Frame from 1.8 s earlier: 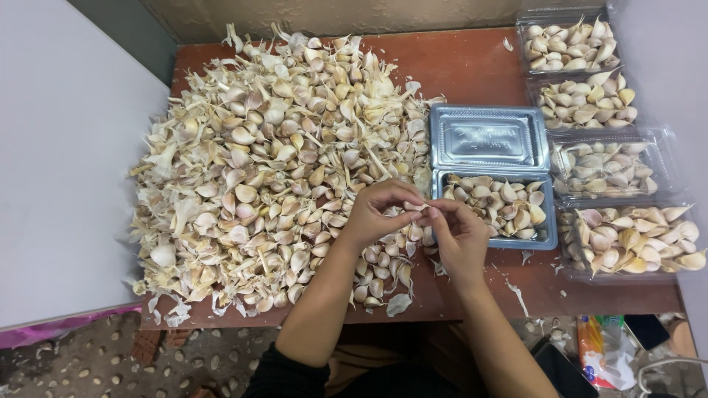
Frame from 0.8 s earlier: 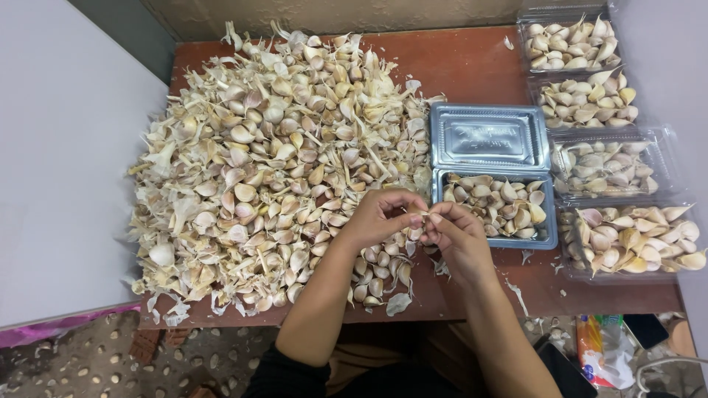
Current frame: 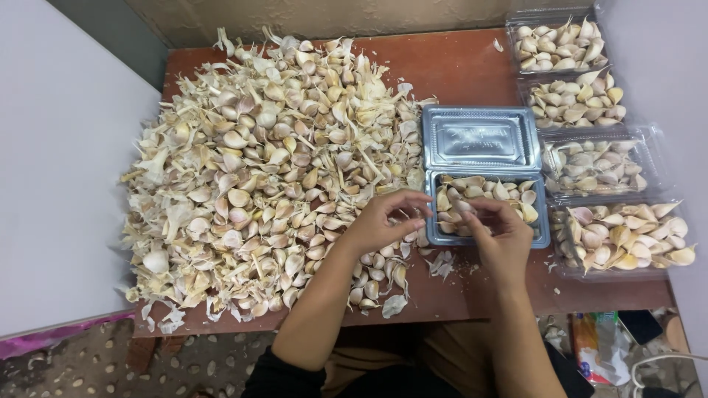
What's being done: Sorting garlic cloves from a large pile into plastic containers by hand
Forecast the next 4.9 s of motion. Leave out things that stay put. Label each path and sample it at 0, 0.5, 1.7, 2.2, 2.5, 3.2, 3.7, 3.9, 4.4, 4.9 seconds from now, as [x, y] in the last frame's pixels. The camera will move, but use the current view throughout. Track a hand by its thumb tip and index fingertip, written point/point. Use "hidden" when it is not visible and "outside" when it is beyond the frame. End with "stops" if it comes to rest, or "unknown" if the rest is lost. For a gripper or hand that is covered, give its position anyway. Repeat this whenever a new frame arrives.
clear clamshell container of garlic: [486, 199] [486, 199] [490, 201] [496, 204] [496, 205] [494, 205] [492, 205] [494, 205] stops
left hand: [427, 223]/[432, 197] [422, 220]/[432, 212] [452, 244]/[456, 236] [464, 249]/[465, 239] [464, 247]/[462, 239] [463, 230]/[466, 227] [474, 232]/[469, 228] [477, 235]/[470, 231] [464, 239]/[469, 231] [448, 242]/[450, 234]
right hand: [459, 216]/[469, 204] [449, 217]/[451, 210] [515, 246]/[535, 225] [515, 266]/[540, 234] [523, 266]/[541, 237] [509, 276]/[536, 247] [523, 273]/[523, 242] [531, 270]/[543, 242] [524, 269]/[556, 237] [525, 264]/[561, 235]

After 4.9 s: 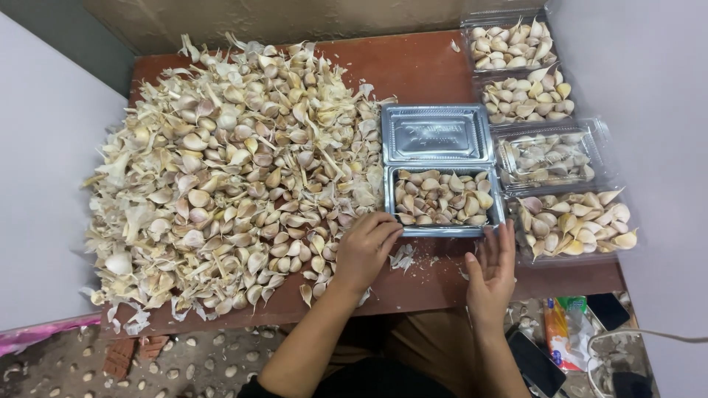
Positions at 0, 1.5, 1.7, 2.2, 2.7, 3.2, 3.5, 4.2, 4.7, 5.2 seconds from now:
clear clamshell container of garlic: [442, 196] [441, 197] [439, 197] [442, 195] [450, 194] [454, 200] [502, 186] [574, 155] [569, 152] [571, 150]
left hand: [400, 234]/[402, 226] [392, 230]/[389, 217] [388, 226]/[381, 210] [396, 221]/[388, 184] [415, 197]/[401, 165] [405, 203]/[401, 169] [434, 190]/[436, 163] [518, 150]/[518, 124] [509, 156]/[501, 140] [508, 161]/[508, 159]
right hand: [472, 253]/[504, 224] [467, 255]/[497, 228] [469, 250]/[491, 224] [482, 243]/[496, 220] [483, 232]/[496, 208] [493, 233]/[508, 209] [544, 220]/[566, 193] [612, 178]/[631, 164] [616, 184]/[620, 174] [615, 185]/[619, 171]

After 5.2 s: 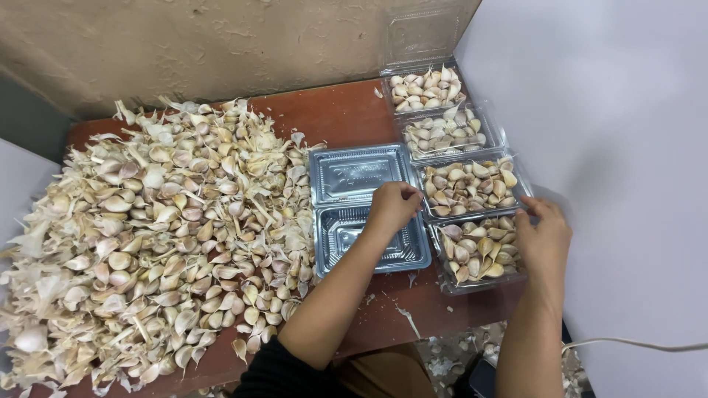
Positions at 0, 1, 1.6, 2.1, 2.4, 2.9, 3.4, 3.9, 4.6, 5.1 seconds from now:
left hand: [419, 199]/[421, 196] [425, 210]/[426, 210] [425, 208]/[425, 210] [425, 209]/[424, 211] [425, 211]/[417, 204] [473, 294]/[450, 227] [392, 308]/[388, 253] [294, 297]/[284, 248] [313, 266]/[300, 219] [338, 263]/[332, 226]
right hand: [520, 212]/[522, 198] [518, 214]/[521, 201] [523, 217]/[524, 197] [525, 218]/[523, 196] [532, 226]/[535, 201] [514, 240]/[531, 220] [445, 233]/[458, 215] [299, 310]/[291, 269] [318, 274]/[317, 258] [320, 266]/[329, 261]

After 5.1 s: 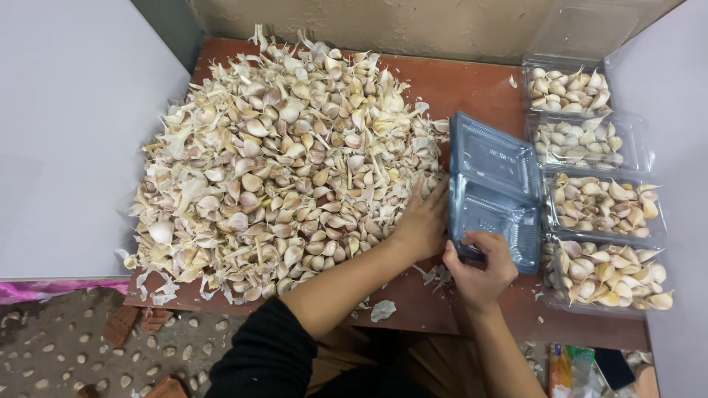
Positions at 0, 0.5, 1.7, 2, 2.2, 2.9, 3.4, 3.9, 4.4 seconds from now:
left hand: [450, 239]/[455, 201] [429, 180]/[432, 161] [423, 170]/[423, 143] [397, 197]/[406, 160] [391, 288]/[384, 227] [362, 226]/[370, 192] [372, 178]/[377, 167] [403, 187]/[415, 153] [388, 173]/[405, 157]
right hand: [450, 238]/[468, 235] [436, 239]/[448, 238] [429, 237]/[427, 238] [425, 240]/[425, 239] [409, 268]/[413, 244] [370, 231]/[374, 203] [383, 191]/[381, 179] [400, 169]/[394, 153] [411, 188]/[407, 163]

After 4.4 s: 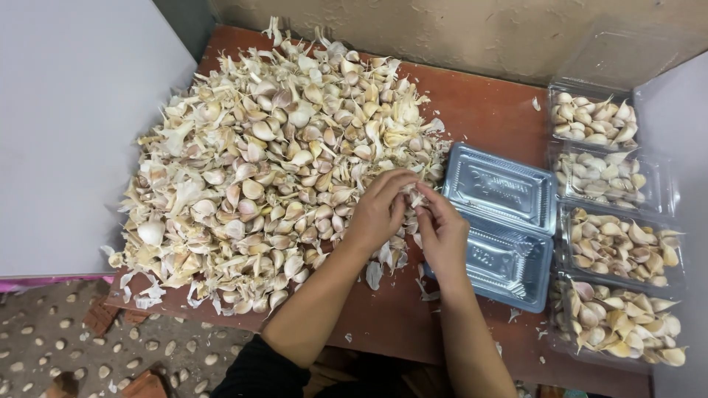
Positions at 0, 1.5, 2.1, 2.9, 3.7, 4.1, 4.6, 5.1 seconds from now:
small garlic clove: [417, 199] [419, 206] [464, 217] hidden hidden hidden [463, 253] [463, 253]
pinkish garlic clove: hidden hidden hidden [445, 224] [444, 224] [472, 227] [489, 235] [478, 266]
left hand: [398, 194]/[418, 180] [417, 206]/[426, 199] [409, 198]/[417, 192] [436, 222]/[437, 220] [438, 226]/[447, 218] [434, 222]/[435, 219] [431, 218]/[432, 216] [428, 214]/[430, 212]
right hand: [420, 212]/[419, 186] [428, 203]/[428, 195] [479, 216]/[474, 209] [449, 228]/[452, 215] [447, 229]/[451, 217] [481, 227]/[482, 222] [489, 243]/[494, 225] [468, 194]/[471, 174]

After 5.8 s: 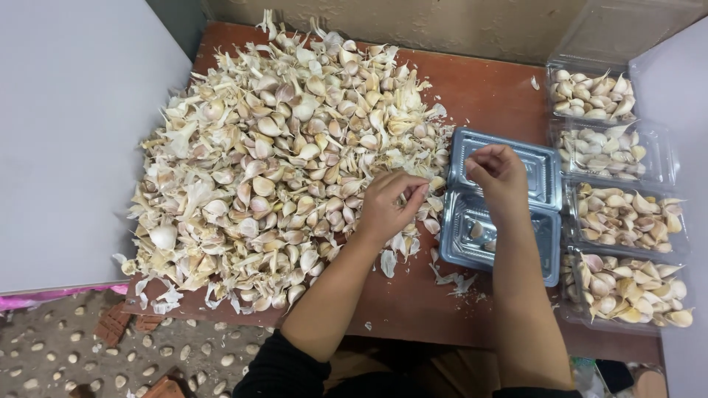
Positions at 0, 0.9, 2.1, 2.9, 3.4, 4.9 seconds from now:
handful of garlic cloves and skins: hidden [399, 184] [422, 187] [425, 193] [429, 186] [433, 193]
left hand: [426, 186]/[429, 185] [386, 165]/[400, 162] [427, 193]/[427, 163] [432, 193]/[427, 163] [421, 179]/[420, 152] [428, 191]/[436, 183]
right hand: [469, 166]/[478, 153] [394, 220]/[398, 193] [445, 173]/[428, 160] [431, 201]/[421, 173] [438, 199]/[447, 163] [435, 203]/[439, 170]

